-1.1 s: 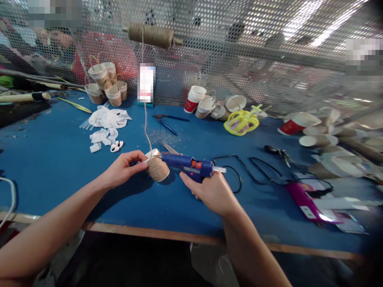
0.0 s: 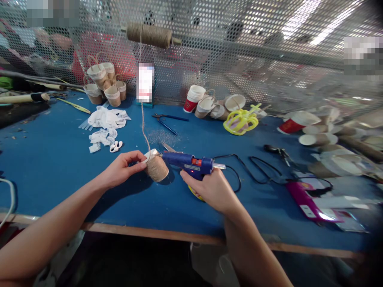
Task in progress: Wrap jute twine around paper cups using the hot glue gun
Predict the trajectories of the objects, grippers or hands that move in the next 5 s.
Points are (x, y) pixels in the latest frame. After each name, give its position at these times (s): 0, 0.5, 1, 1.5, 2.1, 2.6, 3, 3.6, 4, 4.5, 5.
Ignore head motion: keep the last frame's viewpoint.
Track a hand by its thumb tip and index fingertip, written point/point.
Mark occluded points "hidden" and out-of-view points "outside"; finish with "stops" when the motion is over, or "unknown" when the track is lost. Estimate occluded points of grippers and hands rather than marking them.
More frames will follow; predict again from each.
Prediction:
blue hot glue gun: (193, 164) (193, 164) (193, 164) (191, 167) (192, 162) (192, 155) (205, 142) (202, 150) stops
twine-wrapped paper cup: (157, 167) (157, 166) (157, 167) (157, 167) (157, 167) (157, 167) (157, 167) (157, 173) (156, 176) (158, 183) (158, 187)
jute twine strand: (142, 112) (142, 112) (142, 112) (142, 112) (142, 112) (142, 112) (142, 112) (144, 112) (161, 100) (163, 103) (162, 105)
left hand: (147, 164)/(144, 167) (147, 164)/(144, 167) (147, 164)/(145, 167) (147, 164)/(144, 167) (147, 164)/(145, 167) (147, 164)/(145, 167) (146, 164)/(143, 167) (148, 168)/(145, 172) (147, 168)/(143, 170) (147, 174)/(142, 175) (144, 176)/(141, 177)
right hand: (182, 172)/(193, 178) (181, 171)/(191, 177) (182, 172)/(194, 180) (180, 175)/(190, 183) (181, 169)/(192, 177) (180, 165)/(183, 165) (199, 147)/(200, 152) (156, 142)/(157, 153) (166, 148)/(167, 151) (170, 156)/(173, 159) (167, 161)/(171, 165)

